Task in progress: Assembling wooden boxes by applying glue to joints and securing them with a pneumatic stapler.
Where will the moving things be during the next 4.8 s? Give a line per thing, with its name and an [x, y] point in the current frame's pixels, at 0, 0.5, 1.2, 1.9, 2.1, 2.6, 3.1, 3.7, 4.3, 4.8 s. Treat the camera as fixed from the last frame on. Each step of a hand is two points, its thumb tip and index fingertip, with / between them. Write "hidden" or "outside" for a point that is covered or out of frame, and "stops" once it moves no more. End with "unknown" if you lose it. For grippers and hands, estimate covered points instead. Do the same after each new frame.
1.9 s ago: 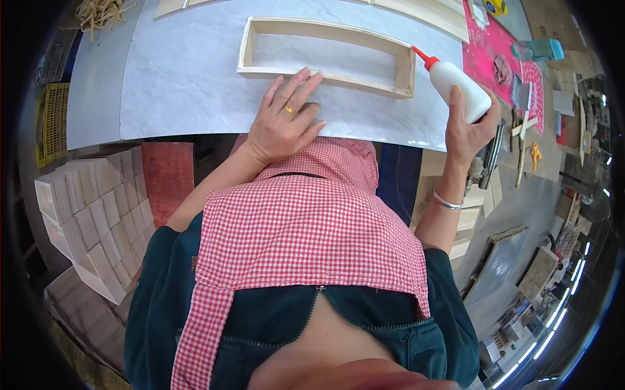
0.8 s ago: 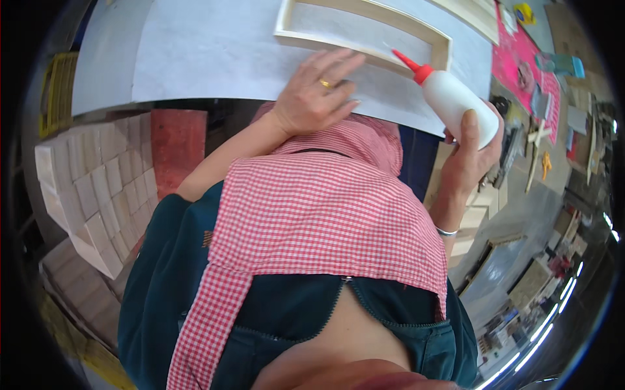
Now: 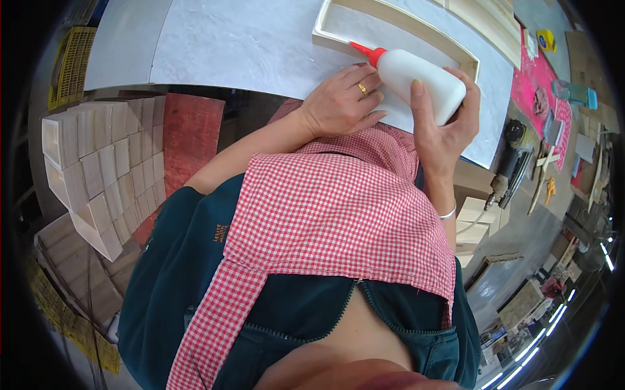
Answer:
white glue bottle with red nozzle: [418, 83] [490, 135] [520, 168] [530, 173] [552, 161] [542, 78] [535, 70] stops
rectangular wooden box frame: [400, 41] [400, 41] [400, 41] [400, 41] [400, 41] [403, 50] outside outside [179, 26] [168, 5]
crumpled pink rag: [540, 101] [540, 101] [540, 101] [540, 101] [540, 101] [538, 102] [537, 103] [491, 144] [360, 75] [334, 77]
left hand: [382, 111]/[376, 98] [380, 110]/[374, 99] [376, 109]/[374, 97] [375, 106]/[374, 95] [371, 109]/[376, 96] [373, 70]/[382, 60] [277, 19]/[280, 1] [244, 11]/outside [194, 40]/[175, 26] [180, 45]/[165, 38]
right hand: [412, 86]/[448, 71] [468, 128]/[495, 124] [499, 156]/[516, 159] [505, 162]/[519, 164] [520, 158]/[529, 160] [529, 68]/[536, 76] [532, 107]/[542, 111] [492, 157]/[499, 142] [365, 88]/[356, 70] [347, 98]/[332, 83]

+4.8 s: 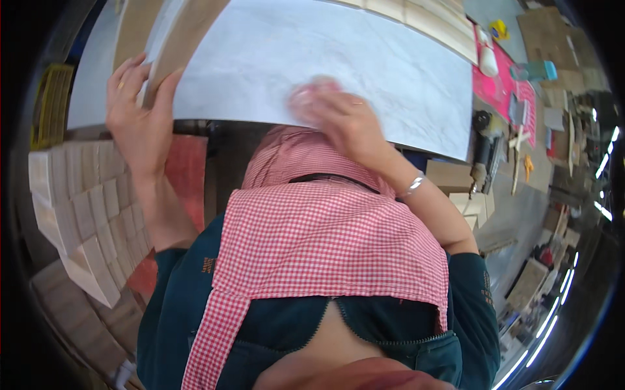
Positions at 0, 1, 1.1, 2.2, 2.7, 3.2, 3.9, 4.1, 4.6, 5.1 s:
rectangular wooden box frame: [166, 34] [342, 62] [345, 65] [377, 73] [361, 64] stops
crumpled pink rag: [312, 99] hidden hidden hidden hidden [505, 86] stops
wide wooden panel: hidden hidden hidden [446, 263] [500, 101] [353, 55] [355, 61] [356, 62] [370, 66] [370, 69]
left hand: [175, 75]/[160, 68] [317, 85]/[325, 75] [319, 86]/[327, 76] [343, 86]/[360, 55] [272, 92]/[264, 76] [291, 79]/[285, 67] [293, 78]/[285, 72] [292, 76]/[286, 71] [286, 77]/[281, 71] [282, 80]/[277, 74]
right hand: [325, 118]/[311, 106] [501, 91]/[505, 91] [508, 90]/[512, 90] [446, 262]/[440, 268] [492, 154]/[509, 139] [408, 85]/[402, 47] [402, 84]/[392, 51] [398, 73]/[392, 47] [453, 108]/[453, 101] [441, 107]/[441, 103]

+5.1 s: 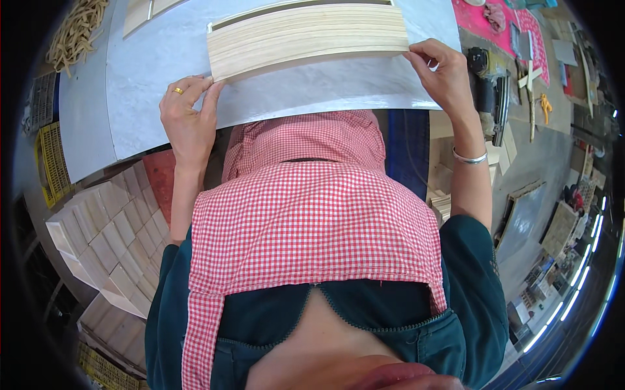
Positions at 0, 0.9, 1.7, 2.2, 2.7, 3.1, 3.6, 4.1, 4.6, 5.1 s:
rectangular wooden box frame: [307, 37] [307, 37] [307, 37] [307, 37] [307, 37] [307, 37] [307, 37] [307, 37] [292, 53] [293, 48]
wide wooden panel: [308, 40] [293, 44] stops
narrow wooden strip: [530, 75] [548, 75] outside [281, 4] [288, 7] [285, 7] [275, 8] [274, 12] [278, 14] [288, 12]
left hand: [219, 85]/[213, 81] [157, 105]/[149, 92] [202, 19]/outside [206, 22]/[208, 11] [210, 22]/[211, 14] [207, 26]/[209, 17] [211, 15]/[212, 12] [210, 18]/[207, 18] [201, 28]/[200, 26] [195, 43]/[196, 38]
right hand: [410, 57]/[409, 52] [510, 64]/[515, 64] [477, 44]/[477, 39] [389, 6]/outside [387, 11]/[382, 4] [384, 13]/[378, 6] [389, 1]/outside [385, 5]/[387, 5] [391, 11]/[388, 9] [393, 29]/[391, 25]

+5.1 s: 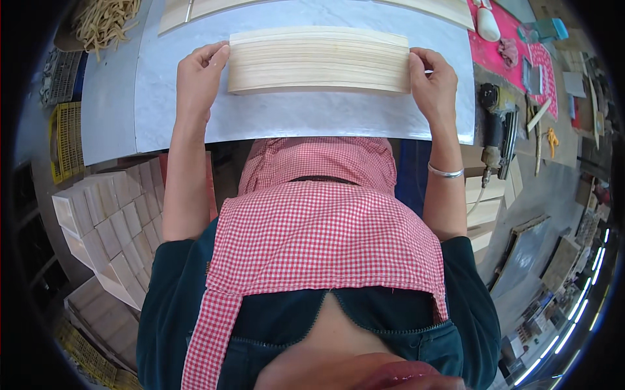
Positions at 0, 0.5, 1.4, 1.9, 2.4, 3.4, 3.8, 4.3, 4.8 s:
rectangular wooden box frame: [318, 68] [318, 69] [320, 64] [329, 64] [333, 64] [327, 57] [326, 66] hidden hidden
wide wooden panel: [318, 64] [319, 66] [321, 61] [330, 63] [334, 62] [327, 57] [326, 65] [318, 69] [318, 68]
narrow wooden strip: [318, 33] [320, 33] [321, 32] [329, 33] [334, 33] [329, 30] [327, 35] [314, 35] hidden
gold and black pneumatic stapler: [496, 125] [496, 125] [496, 125] [496, 125] [496, 125] [496, 125] [496, 125] [495, 116] [510, 125]
left hand: [225, 51]/[226, 46] [223, 51]/[227, 47] [371, 90]/[371, 57] [368, 93]/[367, 60] [365, 93]/[359, 64] [367, 94]/[358, 68] [372, 92]/[367, 65] [383, 91]/[369, 65] [386, 100]/[373, 74]
right hand: [413, 59]/[412, 54] [407, 59]/[408, 56] [399, 60]/[402, 54] [412, 82]/[414, 73] [403, 98]/[404, 96] [392, 62]/[397, 47] [394, 92]/[402, 75] [489, 123]/[501, 122] [497, 124]/[504, 133]

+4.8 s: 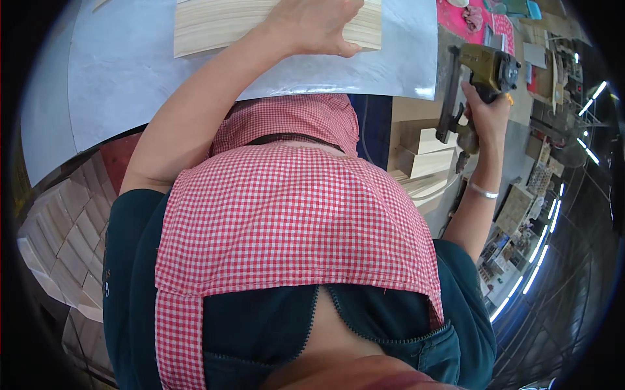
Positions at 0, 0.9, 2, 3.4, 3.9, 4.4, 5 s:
wide wooden panel: [278, 21] [278, 25] [279, 27] [275, 24] [310, 5] [336, 5] [336, 6]
gold and black pneumatic stapler: [477, 88] [437, 91] [447, 67] [450, 28] [442, 62] stops
left hand: [355, 56]/[339, 28] [361, 59]/[348, 34] [355, 56]/[342, 33] [339, 51]/[334, 7] [261, 41]/[250, 12] [288, 37]/[276, 13] [261, 53]/[251, 21]
right hand: [464, 86]/[469, 94] [423, 98]/[427, 104] [431, 66]/[435, 72] [432, 22]/[437, 37] [427, 66]/[433, 68] [419, 69]/[427, 72] [417, 71]/[426, 67]

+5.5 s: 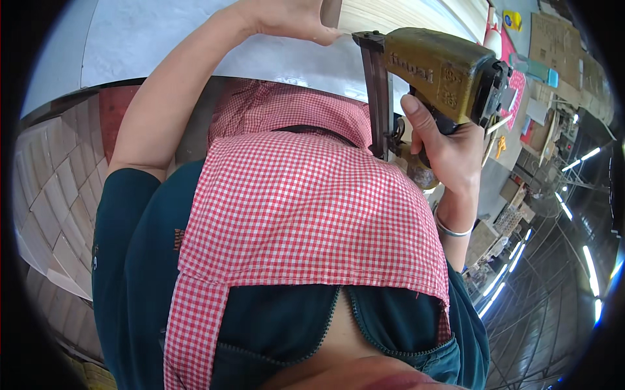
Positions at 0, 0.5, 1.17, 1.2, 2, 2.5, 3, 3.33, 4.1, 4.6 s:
rectangular wooden box frame: [381, 21] [391, 18] [347, 20] [346, 19] [353, 17] [362, 18] [362, 18] [358, 18] [385, 25] [382, 25]
wide wooden panel: [402, 18] [414, 16] outside outside [385, 24] [380, 21] [377, 21] [374, 21] [397, 28] [395, 28]
narrow wooden strip: hidden hidden hidden hidden outside outside outside outside outside [396, 0]
gold and black pneumatic stapler: [432, 90] [439, 90] [418, 53] [417, 52] [430, 35] [441, 9] [435, 2] outside [479, 58] [472, 50]
left hand: [325, 53]/[322, 20] [335, 47]/[337, 12] [336, 45]/[333, 5] [335, 45]/[332, 4] [338, 32]/outside outside outside outside [389, 50]/[408, 2] [386, 50]/[400, 4]
right hand: [404, 104]/[417, 91] [410, 97]/[419, 94] [390, 65]/[402, 63] [390, 65]/[402, 63] [404, 48]/[419, 44] [418, 16]/[429, 22] [416, 6]/[425, 13] [417, 3]/[424, 10] [468, 52]/[469, 62] [462, 45]/[462, 53]

